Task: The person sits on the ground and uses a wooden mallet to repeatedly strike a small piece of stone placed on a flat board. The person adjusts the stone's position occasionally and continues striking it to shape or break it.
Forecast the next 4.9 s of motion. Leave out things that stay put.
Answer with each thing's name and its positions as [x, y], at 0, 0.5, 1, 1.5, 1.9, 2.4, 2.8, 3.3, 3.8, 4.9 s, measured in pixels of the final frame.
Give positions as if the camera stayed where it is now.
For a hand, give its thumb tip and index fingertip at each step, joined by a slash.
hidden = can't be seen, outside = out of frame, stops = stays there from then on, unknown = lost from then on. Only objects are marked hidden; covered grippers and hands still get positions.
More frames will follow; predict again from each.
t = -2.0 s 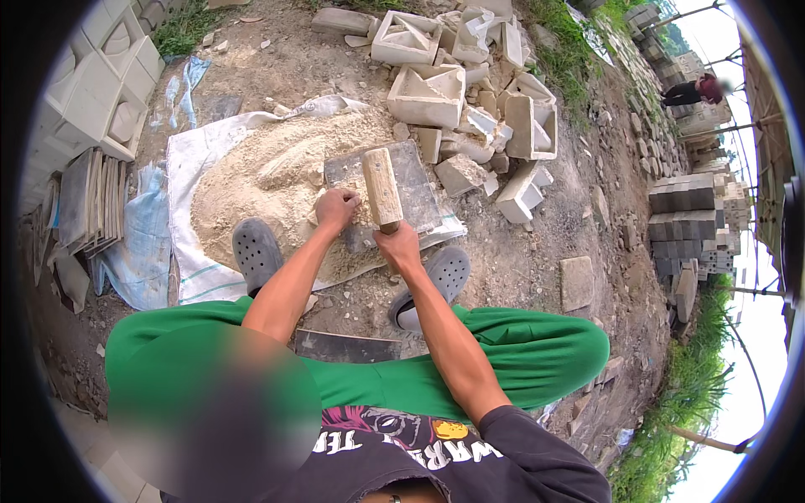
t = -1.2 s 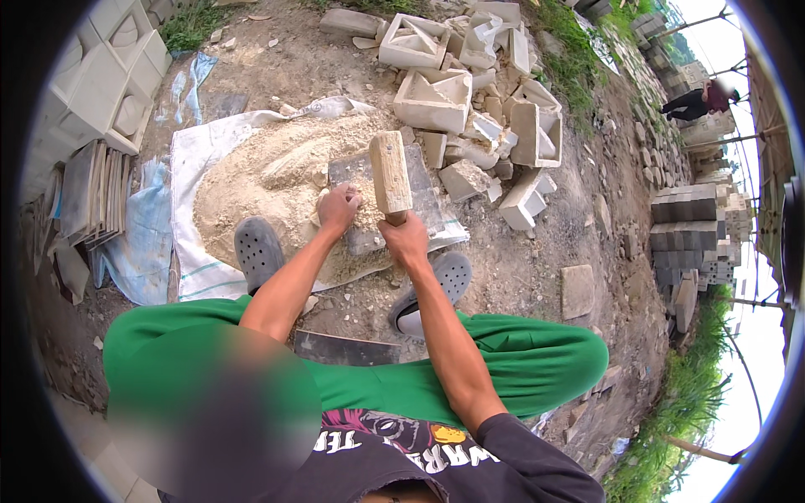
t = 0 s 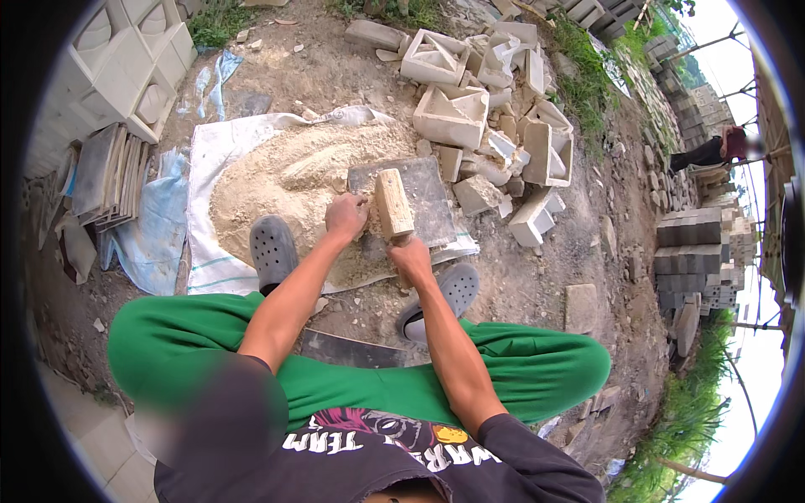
wooden mallet: [394, 207] [397, 206] [413, 209] [387, 215] [394, 215] [387, 216] [430, 201] [419, 207] [393, 210] [416, 212]
left hand: [366, 208]/[365, 202] [374, 223]/[371, 213] [377, 214]/[376, 206] [358, 198]/[358, 190] [366, 209]/[361, 201] [365, 218]/[360, 209] [389, 251]/[390, 242] [385, 222]/[380, 214] [369, 230]/[364, 211] [377, 225]/[375, 222]
right hand: [388, 249]/[395, 250] [395, 248]/[403, 248] [404, 249]/[409, 253] [385, 254]/[394, 255] [394, 254]/[404, 253] [390, 255]/[400, 255] [414, 240]/[417, 242] [408, 249]/[413, 253] [389, 250]/[397, 250] [404, 252]/[408, 257]

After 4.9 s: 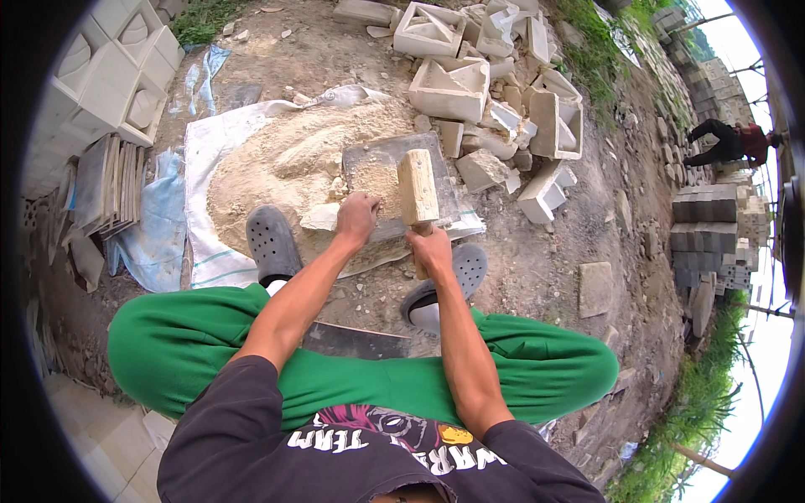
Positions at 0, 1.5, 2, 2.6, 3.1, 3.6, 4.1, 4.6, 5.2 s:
wooden mallet: [419, 191] [397, 188] [415, 187] [409, 192] [415, 192] [407, 200] [391, 202] [388, 203] [407, 184]
left hand: [379, 206]/[378, 204] [368, 217]/[356, 211] [369, 220]/[361, 212] [373, 219]/[363, 207] [373, 221]/[364, 208] [367, 224]/[360, 216] [355, 222]/[360, 222] [344, 220]/[350, 224] [348, 221]/[357, 226]
right hand: [408, 234]/[413, 238] [392, 234]/[412, 234] [399, 234]/[419, 237] [406, 240]/[419, 241] [406, 243]/[419, 241] [407, 245]/[418, 245] [395, 249]/[409, 245] [390, 250]/[405, 245] [399, 238]/[413, 237]

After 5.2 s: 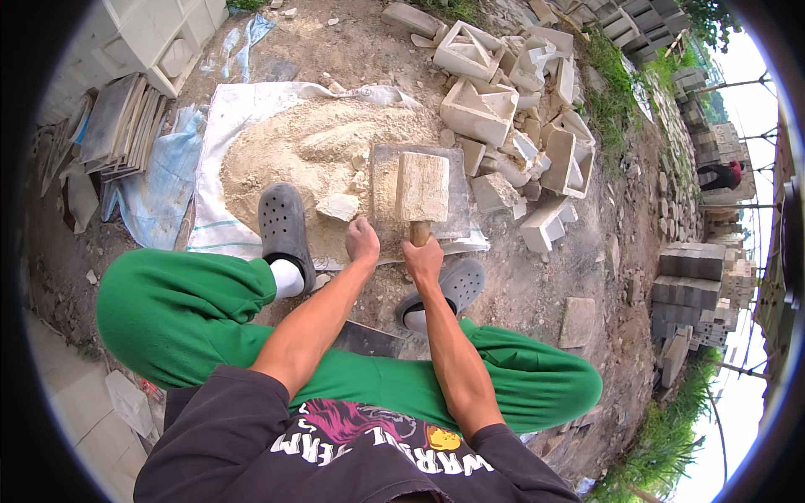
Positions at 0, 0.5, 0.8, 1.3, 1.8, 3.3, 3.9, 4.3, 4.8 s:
wooden mallet: [423, 192] [416, 172] [407, 186] [416, 198] [420, 201] [429, 212] [424, 200] [480, 208] [528, 205]
flat dark grey square board: [420, 191] [420, 191] [420, 191] [420, 191] [420, 191] [420, 191] [423, 193] [422, 189] [432, 171]
left hand: [359, 216]/[366, 224] [361, 218]/[368, 224] [360, 216]/[369, 224] [362, 217]/[370, 226] [367, 221]/[371, 228] [363, 222]/[368, 234] [373, 216]/[376, 232] [388, 202]/[387, 222] [410, 181]/[399, 187]
right hand: [406, 242]/[419, 244] [403, 226]/[416, 228] [400, 238]/[416, 239] [405, 242]/[422, 244] [408, 249]/[422, 251] [412, 254]/[426, 255] [410, 245]/[424, 244] [492, 258]/[502, 256] [517, 266]/[522, 268]

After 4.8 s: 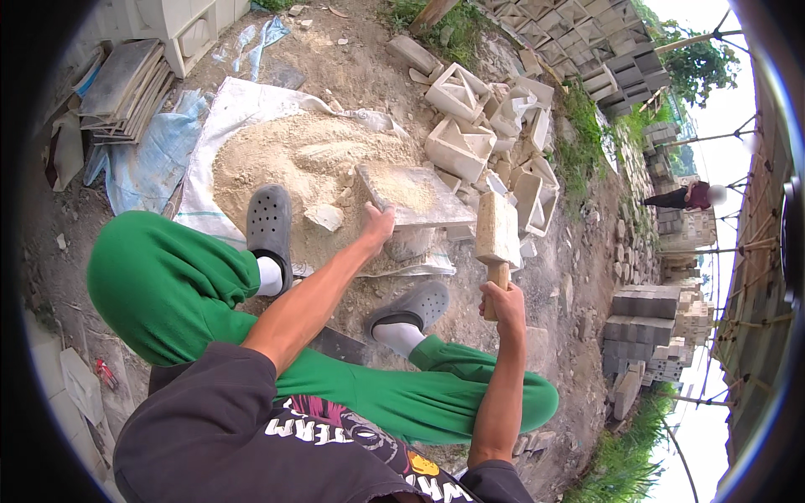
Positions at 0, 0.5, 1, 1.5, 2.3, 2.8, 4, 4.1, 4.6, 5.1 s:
wooden mallet: [497, 234] [446, 218] [457, 221] [444, 218] [422, 254] [417, 259] [411, 256] stops
flat dark grey square board: [413, 196] [385, 162] [412, 175] [405, 176] [398, 219] stops
small cream stone piece: hidden hidden hidden hidden [341, 195] [340, 193] [376, 217] stops
left hand: [393, 203]/[380, 208] [362, 169]/[365, 177] [382, 177]/[383, 183] [385, 178]/[384, 184] [366, 241]/[358, 229] [340, 201]/[334, 190] [367, 213]/[366, 206] [367, 217]/[362, 211] [369, 225]/[364, 228] [376, 245]/[371, 237]
right hand: [483, 285]/[487, 288] [428, 260]/[436, 261] [435, 262]/[443, 257] [431, 269]/[438, 267] [421, 297]/[429, 294] [405, 297]/[415, 305] [394, 281]/[392, 288] stops

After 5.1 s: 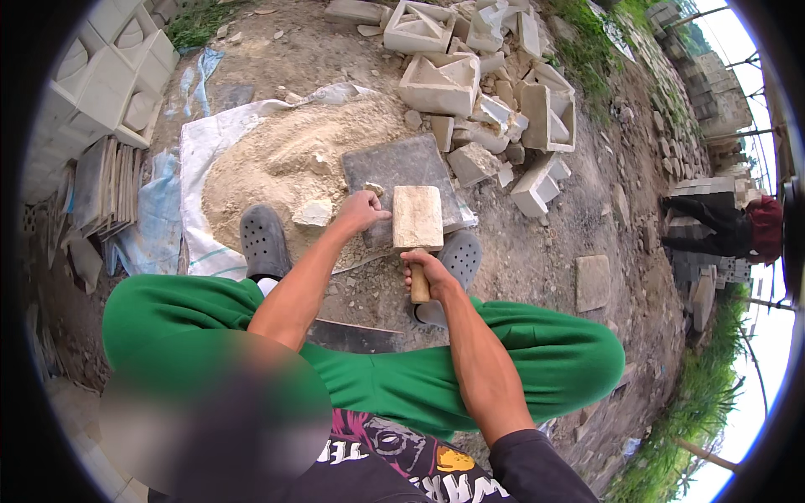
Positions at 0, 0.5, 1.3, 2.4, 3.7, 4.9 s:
wooden mallet: [418, 221] [411, 187] [401, 193] [394, 176] [384, 182] [391, 179]
left hand: [381, 220]/[375, 213] [376, 195]/[368, 192] [375, 197]/[370, 197] [362, 194]/[359, 196] [356, 195]/[356, 194] [366, 199]/[365, 194]
right hand: [402, 255]/[406, 262] [404, 230]/[421, 225] [400, 231]/[409, 235] [389, 220]/[397, 221] [387, 228]/[398, 229] [386, 221]/[396, 221]

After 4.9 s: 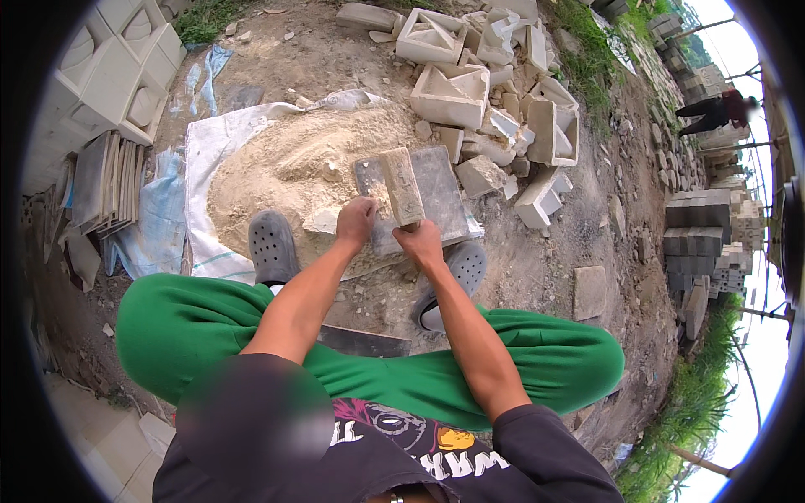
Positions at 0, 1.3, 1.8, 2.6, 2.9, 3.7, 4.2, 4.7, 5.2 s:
wooden mallet: [402, 189] [399, 197] [399, 204] [435, 197] [414, 195] [410, 203] [406, 207] [394, 211] [403, 207]
right hand: [396, 230]/[405, 231] [402, 239]/[410, 240] [395, 243]/[403, 245] [420, 239]/[424, 242] [408, 241]/[415, 244] [398, 245]/[407, 247] stops

